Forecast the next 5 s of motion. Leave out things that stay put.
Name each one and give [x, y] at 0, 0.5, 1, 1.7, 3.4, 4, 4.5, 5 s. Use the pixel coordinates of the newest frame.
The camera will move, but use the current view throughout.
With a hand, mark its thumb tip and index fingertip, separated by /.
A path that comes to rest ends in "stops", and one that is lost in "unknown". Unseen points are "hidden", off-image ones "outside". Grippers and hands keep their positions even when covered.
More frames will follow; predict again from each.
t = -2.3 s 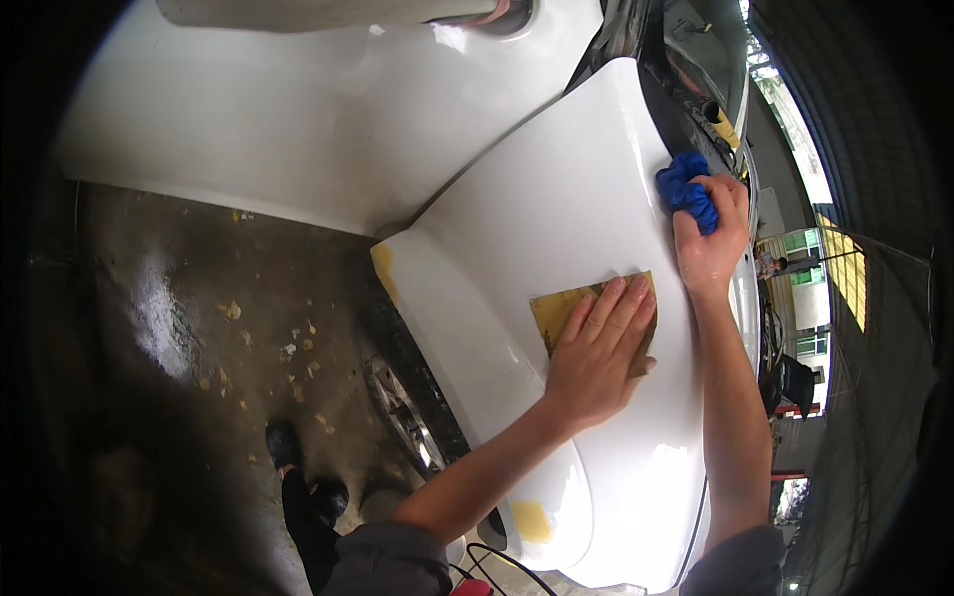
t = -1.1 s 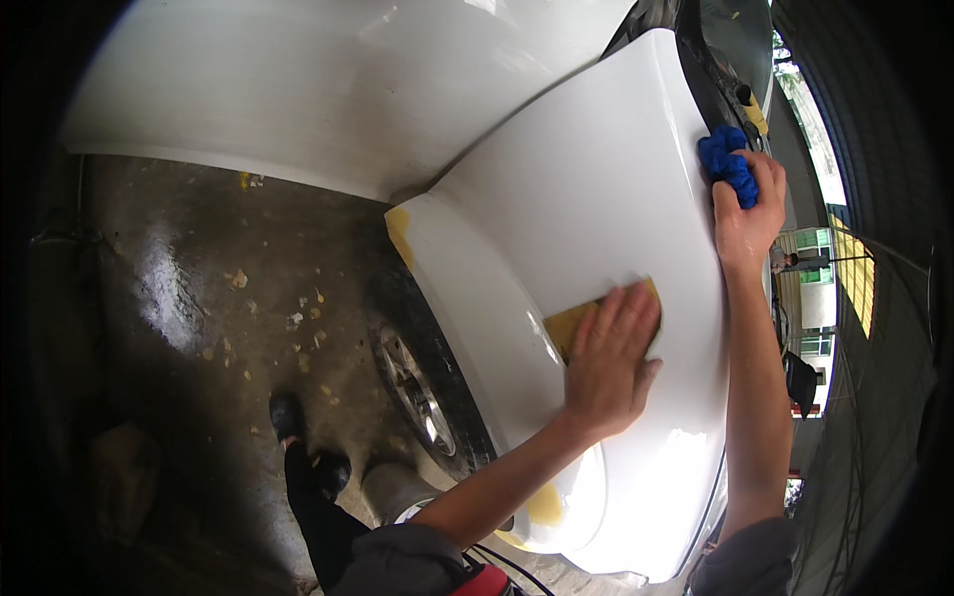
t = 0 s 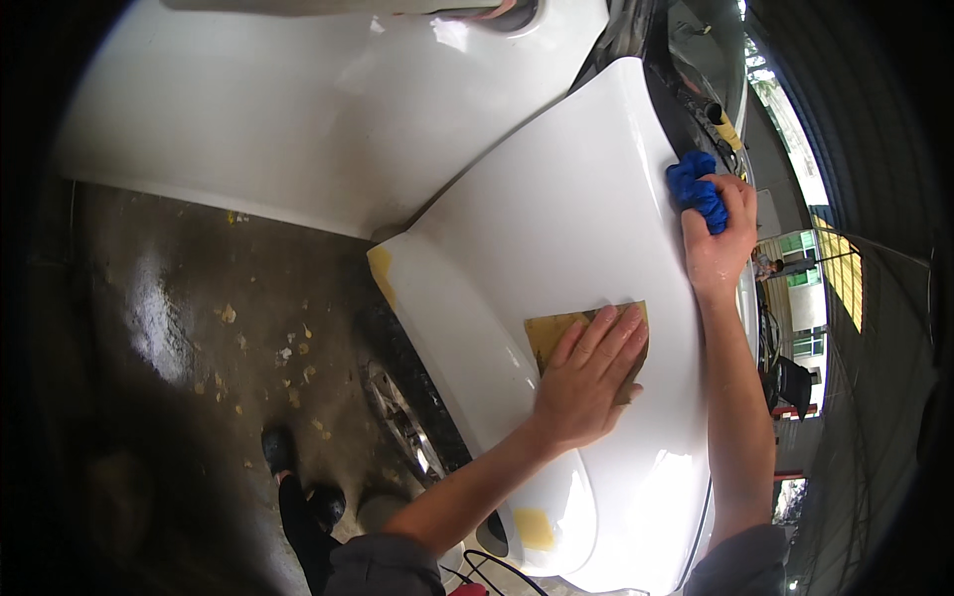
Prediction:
yellow and black sandpaper sheet: [587, 350] [605, 325] [570, 221] [489, 273] [590, 196] [514, 229] [554, 206] [480, 234]
blue cloth: [696, 189] [699, 185] [692, 184] [724, 197] [715, 209] stops
left hand: [634, 372]/[641, 313] [645, 357]/[660, 301] [618, 259]/[631, 203] [478, 205]/[488, 232] [311, 304]/[320, 303] [281, 312]/[282, 309] [296, 319]/[298, 317] [285, 320]/[289, 317]
right hand: [698, 210]/[705, 181] [697, 208]/[705, 182] [690, 209]/[700, 181] [706, 229]/[767, 190] [542, 149]/[581, 117] [488, 221]/[494, 172] [528, 182]/[553, 136] [467, 219]/[482, 172]

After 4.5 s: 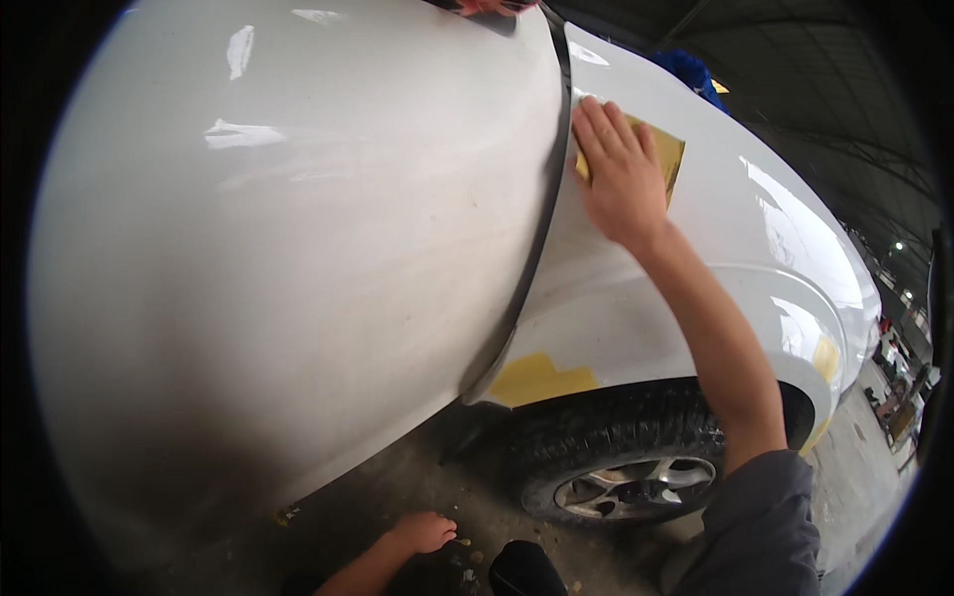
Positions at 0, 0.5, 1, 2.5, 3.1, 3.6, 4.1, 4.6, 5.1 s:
yellow and black sandpaper sheet: [629, 153] [593, 237] [633, 143] [652, 235] [635, 252] [587, 285] [627, 281] [625, 274] [603, 286]
left hand: [455, 535]/[451, 533] [441, 549]/[439, 544] [444, 544]/[440, 543] [440, 539]/[440, 540] [466, 546]/[469, 543] [446, 541]/[442, 541] [436, 540]/[436, 541] [445, 538]/[441, 539] [447, 549]/[447, 545]
right hand: [589, 162]/[579, 111] [564, 245]/[545, 193] [596, 143]/[582, 100] [646, 281]/[601, 259] [625, 283]/[580, 262] [564, 340]/[527, 305] [606, 326]/[572, 295] [612, 324]/[580, 297] [583, 338]/[552, 306]

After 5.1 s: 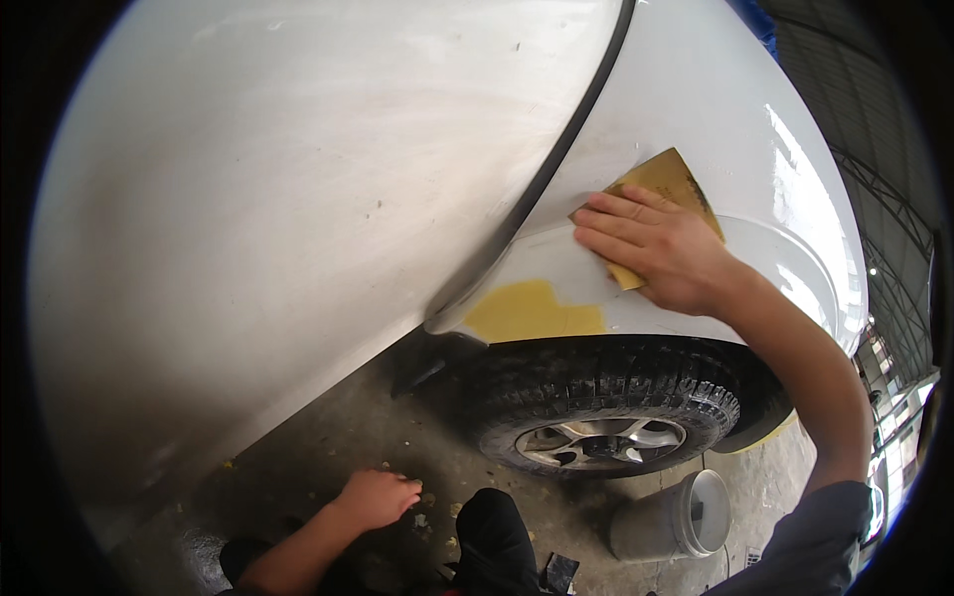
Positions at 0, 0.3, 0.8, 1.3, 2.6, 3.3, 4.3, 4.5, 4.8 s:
yellow and black sandpaper sheet: [648, 218] [664, 213] [775, 230] [713, 197] [651, 189] [677, 176] [637, 203] [607, 222] [666, 128]
left hand: [414, 499]/[414, 494] [396, 492]/[393, 490] [403, 497]/[399, 496] [414, 494]/[410, 494] [411, 494]/[402, 494] [406, 491]/[399, 491] [396, 491]/[386, 490] stops
right hand: [612, 275]/[582, 229] [635, 272]/[605, 224] [743, 260]/[728, 215] [687, 227]/[653, 191] [617, 221]/[575, 185] [646, 207]/[606, 176] [595, 221]/[576, 165] [567, 229]/[564, 172] [614, 145]/[610, 84]

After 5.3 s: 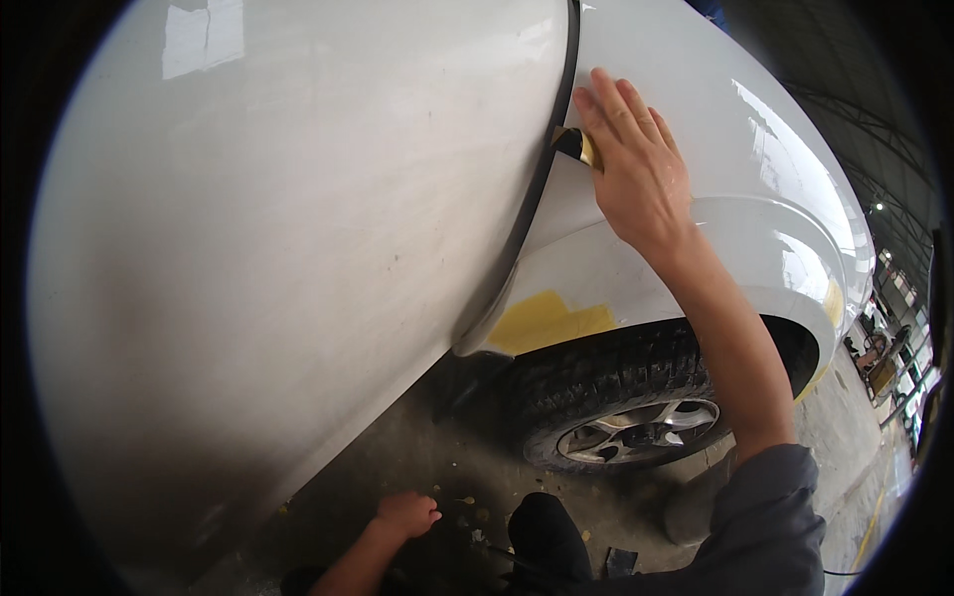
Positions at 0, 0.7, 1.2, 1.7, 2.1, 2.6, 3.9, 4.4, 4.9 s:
yellow and black sandpaper sheet: [599, 149] [617, 198] [586, 230] [582, 231] [681, 58] [655, 82] outside [632, 100] [589, 230]
left hand: [438, 516]/[429, 516] [444, 518]/[434, 519] [447, 520]/[437, 519] [448, 523]/[440, 519] [449, 520]/[441, 514] [449, 522]/[440, 518] [445, 513]/[438, 507] [457, 520]/[451, 511] [458, 529]/[451, 521]
right hand: [599, 150]/[575, 103] [599, 217]/[556, 193] [562, 272]/[529, 232] [550, 279]/[520, 247] [639, 78]/[611, 43] [614, 105]/[590, 55] outside [594, 116]/[569, 70] [567, 258]/[538, 224]

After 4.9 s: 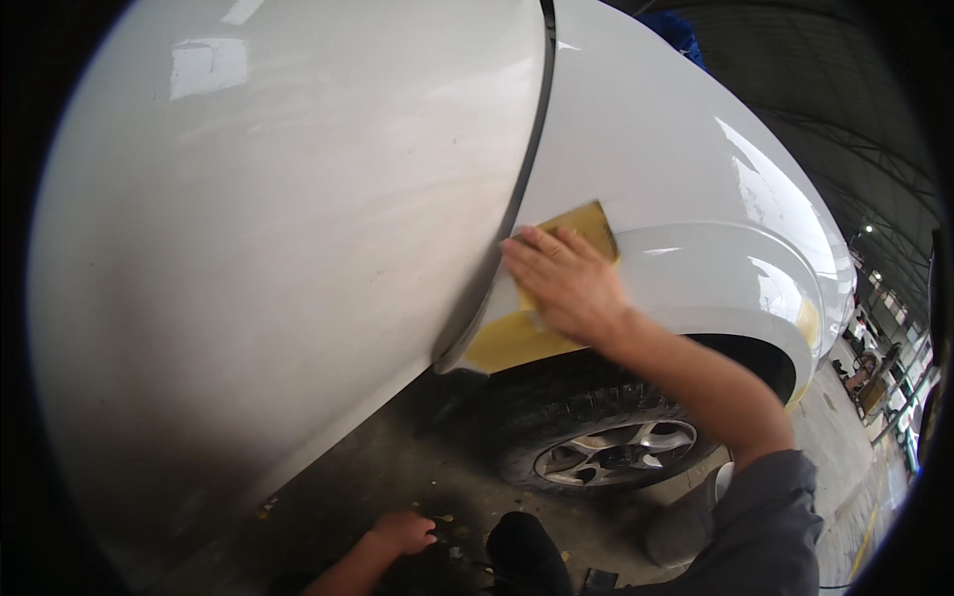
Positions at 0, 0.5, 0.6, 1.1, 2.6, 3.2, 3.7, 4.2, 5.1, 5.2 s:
yellow and black sandpaper sheet: [563, 256] [571, 238] [578, 233] [553, 251] [613, 231] [716, 218] [683, 176] [664, 130] [599, 106] [629, 99]
blue cloth: [672, 33] [672, 33] [672, 33] [672, 33] [672, 33] [664, 86] [602, 34] [621, 75] [567, 369] [559, 398]
left hand: [436, 542]/[430, 535] [450, 540]/[448, 531] [436, 541]/[432, 532] [424, 546]/[418, 534] [530, 458]/[534, 442] [705, 108]/[678, 83] [633, 46]/[628, 32] [619, 57]/[601, 54] [525, 396]/[533, 361] [521, 425]/[525, 384]
right hand: [542, 282]/[516, 250] [559, 280]/[524, 260] [573, 272]/[539, 250] [552, 285]/[541, 270] [583, 251]/[571, 231] [723, 257]/[695, 244] [699, 205]/[660, 189] [676, 182]/[637, 154] [597, 154]/[546, 122] [622, 155]/[575, 118]

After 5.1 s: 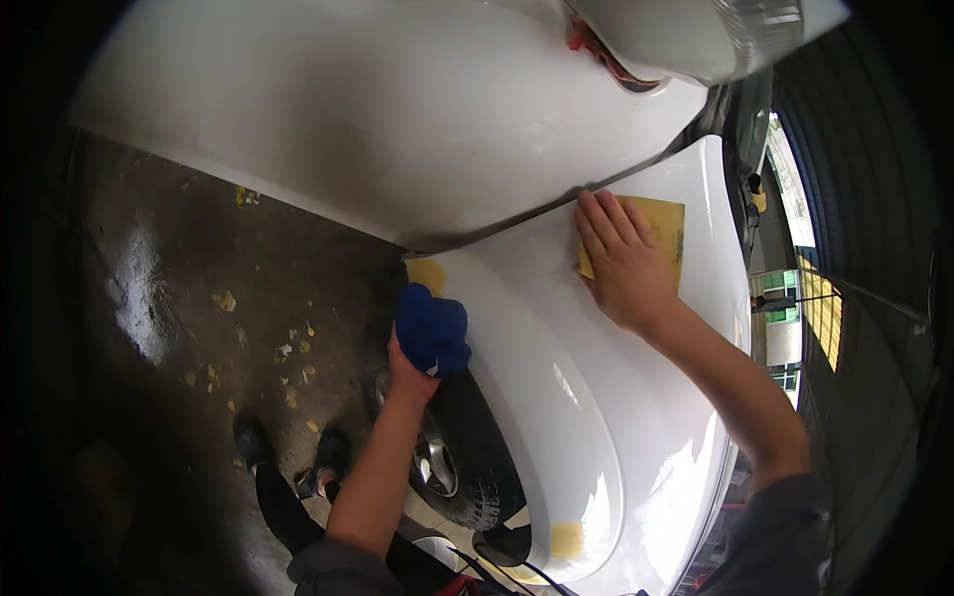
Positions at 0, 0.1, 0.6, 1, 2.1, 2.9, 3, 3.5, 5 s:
yellow and black sandpaper sheet: [632, 244] [653, 264] [569, 275] [554, 286] [624, 322] [649, 250] [699, 269] [687, 224] [574, 284]
blue cloth: [432, 331] [408, 333] [364, 356] [342, 382] [367, 408] [375, 409] [365, 411] [343, 415] [341, 430]
left hand: [397, 307]/[424, 302] [375, 312]/[404, 303] [330, 339]/[355, 322] [314, 359]/[337, 355] [332, 383]/[368, 378] [338, 381]/[372, 382] [328, 378]/[362, 384] [309, 382]/[344, 398] [304, 395]/[352, 409]
right hand: [591, 265]/[585, 211] [602, 284]/[602, 230] [516, 298]/[526, 252] [503, 302]/[508, 261] [585, 358]/[576, 313] [613, 282]/[604, 230] [653, 290]/[651, 237] [629, 228]/[636, 176] [535, 321]/[528, 281]

